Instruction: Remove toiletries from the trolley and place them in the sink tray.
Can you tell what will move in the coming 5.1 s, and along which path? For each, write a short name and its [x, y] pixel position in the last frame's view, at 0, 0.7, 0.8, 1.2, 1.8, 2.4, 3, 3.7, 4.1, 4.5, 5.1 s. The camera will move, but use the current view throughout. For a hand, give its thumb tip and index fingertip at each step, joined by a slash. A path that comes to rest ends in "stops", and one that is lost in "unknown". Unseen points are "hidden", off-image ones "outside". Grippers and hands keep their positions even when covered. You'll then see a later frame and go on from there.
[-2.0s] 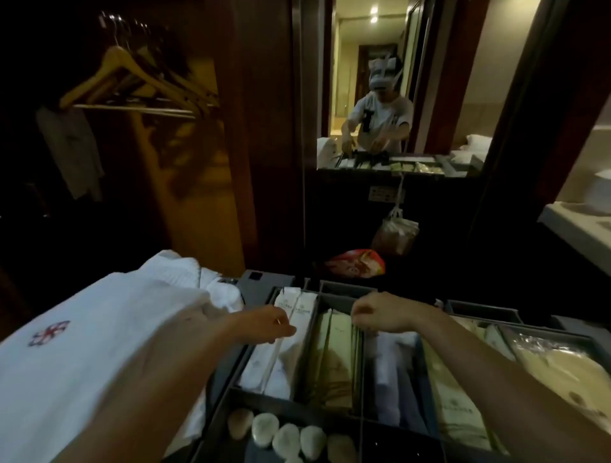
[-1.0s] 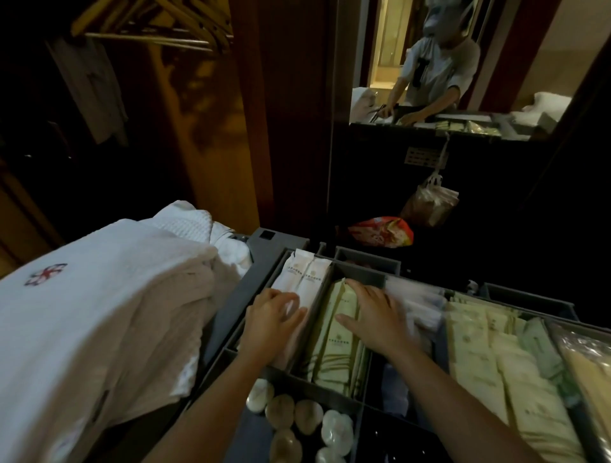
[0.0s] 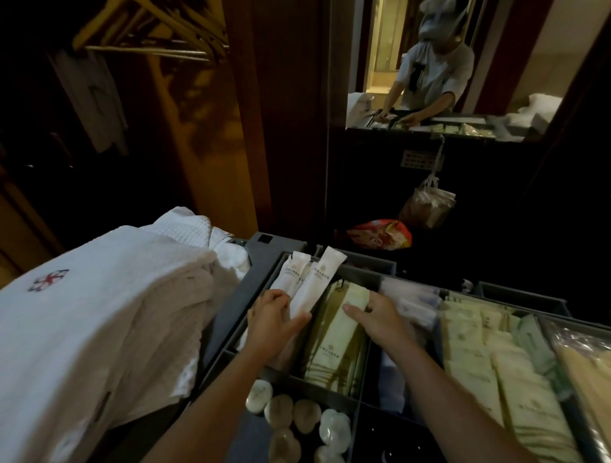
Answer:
long white toothbrush packet: [305, 301] [238, 288] [206, 299] outside hidden hidden hidden hidden hidden hidden hidden
long pale green comb packet: [341, 331] [318, 311] [276, 341] outside hidden hidden hidden hidden hidden hidden hidden
left hand: [307, 311]/[294, 305] [231, 285]/[238, 286] [189, 307]/[193, 296] outside unknown
right hand: [342, 304]/[342, 297] [329, 247]/[323, 249] [295, 256]/[288, 258] outside unknown

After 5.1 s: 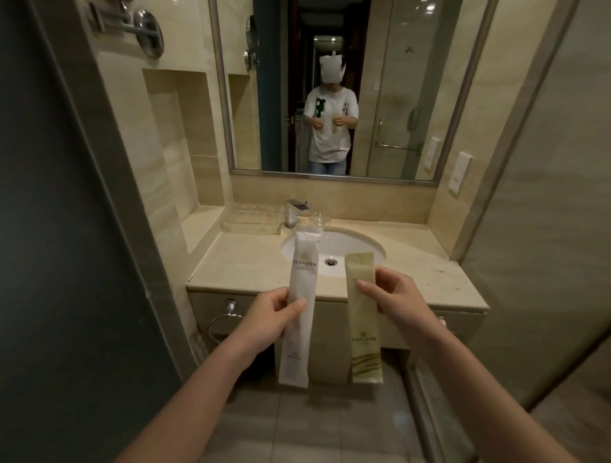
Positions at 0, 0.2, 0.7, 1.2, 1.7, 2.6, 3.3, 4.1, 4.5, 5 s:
long white toothbrush packet: [301, 305] [304, 271] [309, 226] [288, 213] [270, 213] [282, 213] [275, 221] [268, 221] [260, 219] [248, 217]
long pale green comb packet: [364, 318] [344, 274] [324, 227] [297, 215] [278, 212] [289, 212] [282, 219] [276, 220] [269, 217] [284, 218]
left hand: [305, 298]/[310, 298] [308, 264]/[312, 265] [310, 220]/[311, 228] [295, 213]/[297, 211] [269, 213]/[273, 217] [254, 222]/[256, 221] [248, 237]/[248, 236] [254, 222]/[255, 222] [255, 209]/[258, 209] [236, 215]/[238, 216]
right hand: [355, 279]/[349, 276] [337, 244]/[331, 242] [318, 208]/[316, 209] [293, 202]/[293, 202] [273, 203]/[270, 204] [282, 207]/[280, 208] [275, 214]/[273, 214] [268, 212]/[267, 209] [260, 211]/[256, 207] [267, 219]/[268, 220]

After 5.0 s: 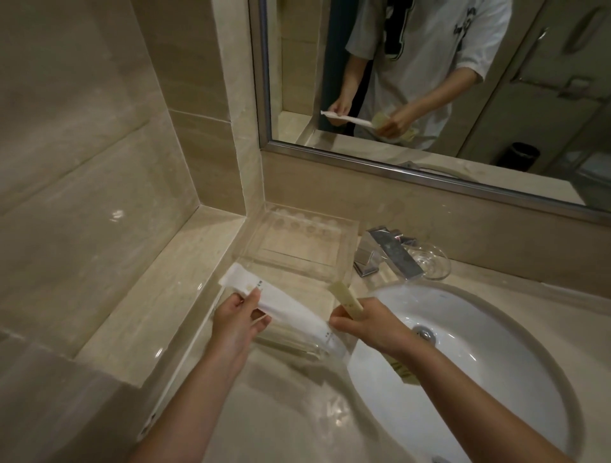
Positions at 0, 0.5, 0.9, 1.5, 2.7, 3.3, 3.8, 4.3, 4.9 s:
long pale green comb packet: [374, 331] [335, 304] [322, 309] [364, 316] [285, 286] [286, 297] [292, 301] [281, 306] [281, 306]
left hand: [258, 289]/[263, 292] [242, 299]/[227, 286] [254, 303]/[235, 286] [294, 304]/[296, 297] [250, 278]/[243, 273] [263, 287]/[258, 280] [280, 292]/[275, 279] [279, 334]/[274, 334] outside
right hand: [329, 320]/[331, 324] [324, 325]/[331, 326] [315, 318]/[319, 321] [328, 305]/[330, 308] [316, 297]/[314, 276] [313, 302]/[311, 288] [322, 298]/[318, 292] [312, 320]/[309, 319] [253, 462]/[243, 462]

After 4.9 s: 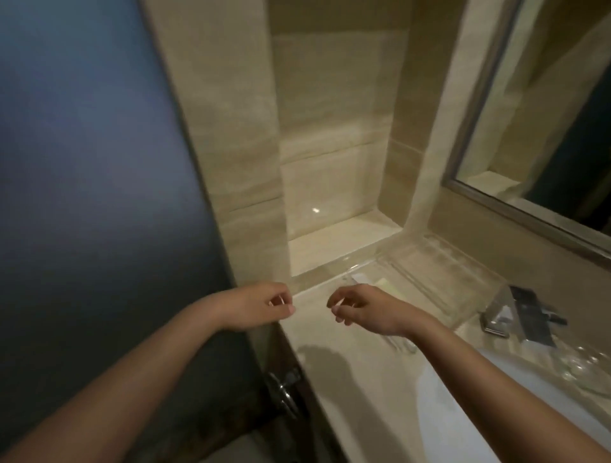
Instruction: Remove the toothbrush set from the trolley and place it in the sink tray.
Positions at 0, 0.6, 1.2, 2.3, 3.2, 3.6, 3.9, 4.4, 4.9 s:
left hand: [296, 309]/[294, 309] outside unknown
right hand: [332, 307]/[327, 309] [48, 459]/[47, 462] unknown

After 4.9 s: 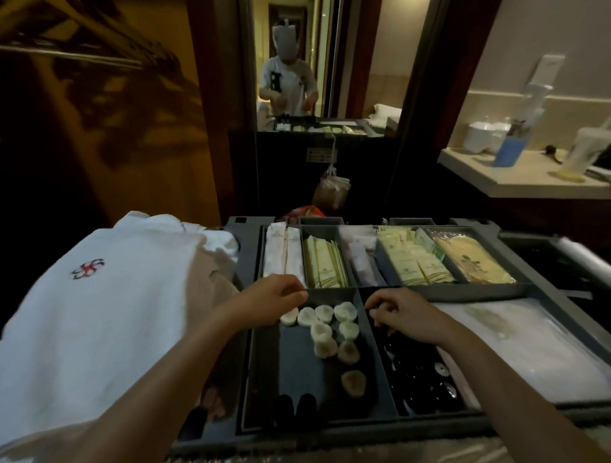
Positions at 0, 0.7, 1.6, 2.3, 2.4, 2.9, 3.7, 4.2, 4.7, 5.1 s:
frosted packet with blue razor: hidden [367, 256] [366, 250] [335, 253] [336, 254] [334, 251] [240, 299] outside hidden hidden
frosted packet with red nail file: hidden hidden hidden [355, 238] [354, 238] [364, 228] [287, 272] outside hidden hidden
left hand: [308, 291]/[310, 294] [343, 259]/[342, 257] [367, 258]/[367, 261] [338, 262]/[333, 271] [338, 261]/[330, 271] [337, 259]/[330, 271] [250, 313]/[246, 316] outside unknown
right hand: [368, 310]/[364, 311] [361, 259]/[362, 244] [362, 248]/[363, 218] [360, 246]/[355, 230] [360, 246]/[355, 232] [367, 232]/[373, 233] [285, 279]/[279, 274] outside unknown

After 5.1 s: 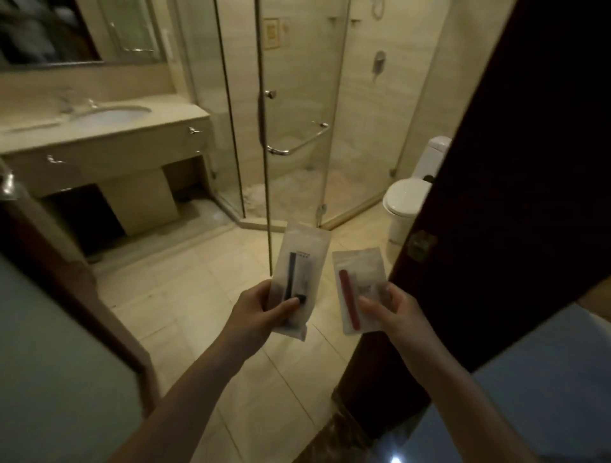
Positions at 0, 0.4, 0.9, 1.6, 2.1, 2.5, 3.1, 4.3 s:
frosted packet with blue razor: [299, 281] [223, 226] [183, 174] [143, 124] [92, 96] [70, 98] [57, 88] [12, 108]
frosted packet with red nail file: [362, 290] [267, 222] [219, 168] [185, 118] [135, 95] [109, 94] [86, 85] [23, 107]
left hand: [297, 301]/[298, 292] [220, 237]/[221, 237] [186, 181]/[186, 184] [148, 127]/[146, 130] [96, 101]/[94, 100] [75, 100]/[73, 101] [63, 91]/[63, 93] [13, 112]/[13, 111]
right hand: [359, 297]/[354, 283] [262, 226]/[261, 222] [217, 172]/[215, 170] [184, 121]/[181, 118] [134, 98]/[131, 97] [107, 94]/[106, 96] [83, 86]/[83, 88] [23, 110]/[21, 110]

